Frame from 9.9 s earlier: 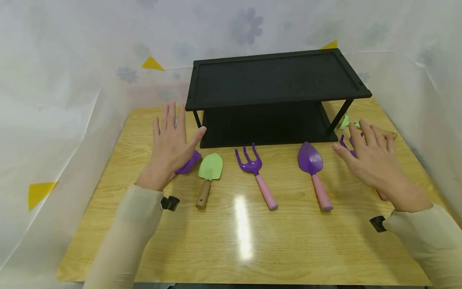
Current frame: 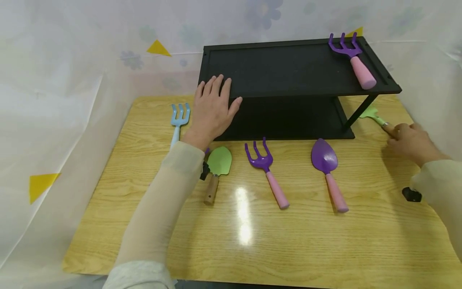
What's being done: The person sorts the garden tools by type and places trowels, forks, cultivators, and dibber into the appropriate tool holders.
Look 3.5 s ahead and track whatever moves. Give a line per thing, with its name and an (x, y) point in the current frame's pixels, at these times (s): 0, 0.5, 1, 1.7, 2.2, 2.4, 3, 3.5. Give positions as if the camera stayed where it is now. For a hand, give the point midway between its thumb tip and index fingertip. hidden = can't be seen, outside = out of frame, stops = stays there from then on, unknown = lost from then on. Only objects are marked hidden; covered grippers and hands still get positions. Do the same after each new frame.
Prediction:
green rake with wooden handle: hidden (383, 124) (386, 127) (395, 117) (406, 106) (412, 99) (428, 72) (405, 56)

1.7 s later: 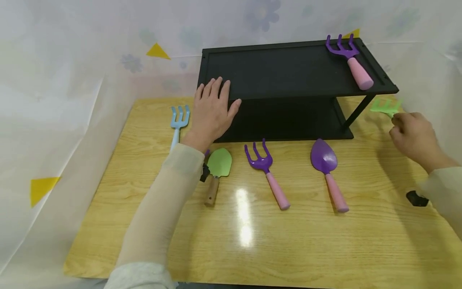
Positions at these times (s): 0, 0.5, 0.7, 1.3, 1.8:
green rake with wooden handle: (393, 117) (403, 106) (410, 99) (425, 72) (401, 56)
right hand: (399, 121) (410, 110) (416, 103) (431, 80) (415, 63)

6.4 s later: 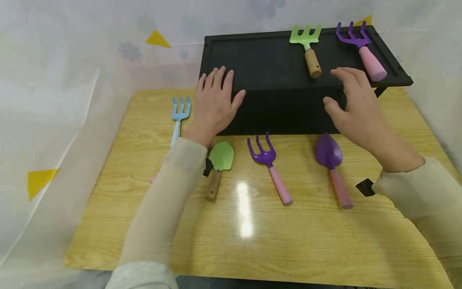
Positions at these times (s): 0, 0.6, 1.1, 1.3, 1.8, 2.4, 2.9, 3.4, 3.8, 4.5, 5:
purple trowel with pink handle: (333, 169) (333, 169) (333, 169) (333, 169) (333, 168) (332, 168) (331, 168) (334, 169) (337, 166) (344, 146) (342, 137)

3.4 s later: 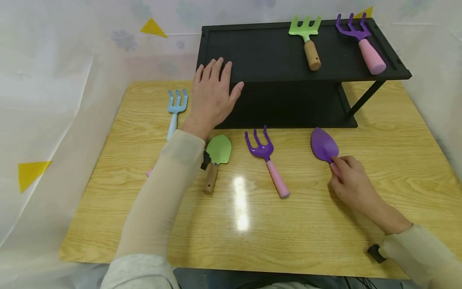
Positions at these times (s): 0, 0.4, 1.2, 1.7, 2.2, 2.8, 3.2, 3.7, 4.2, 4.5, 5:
purple trowel with pink handle: (331, 162) (334, 160) (341, 139) (340, 131) (336, 123) (331, 110) (329, 114) (328, 115) (328, 114) (328, 114) (325, 106)
right hand: (334, 165) (337, 162) (344, 141) (341, 131) (341, 129) (333, 117) (330, 121) (335, 122) (347, 144) (341, 145) (335, 135)

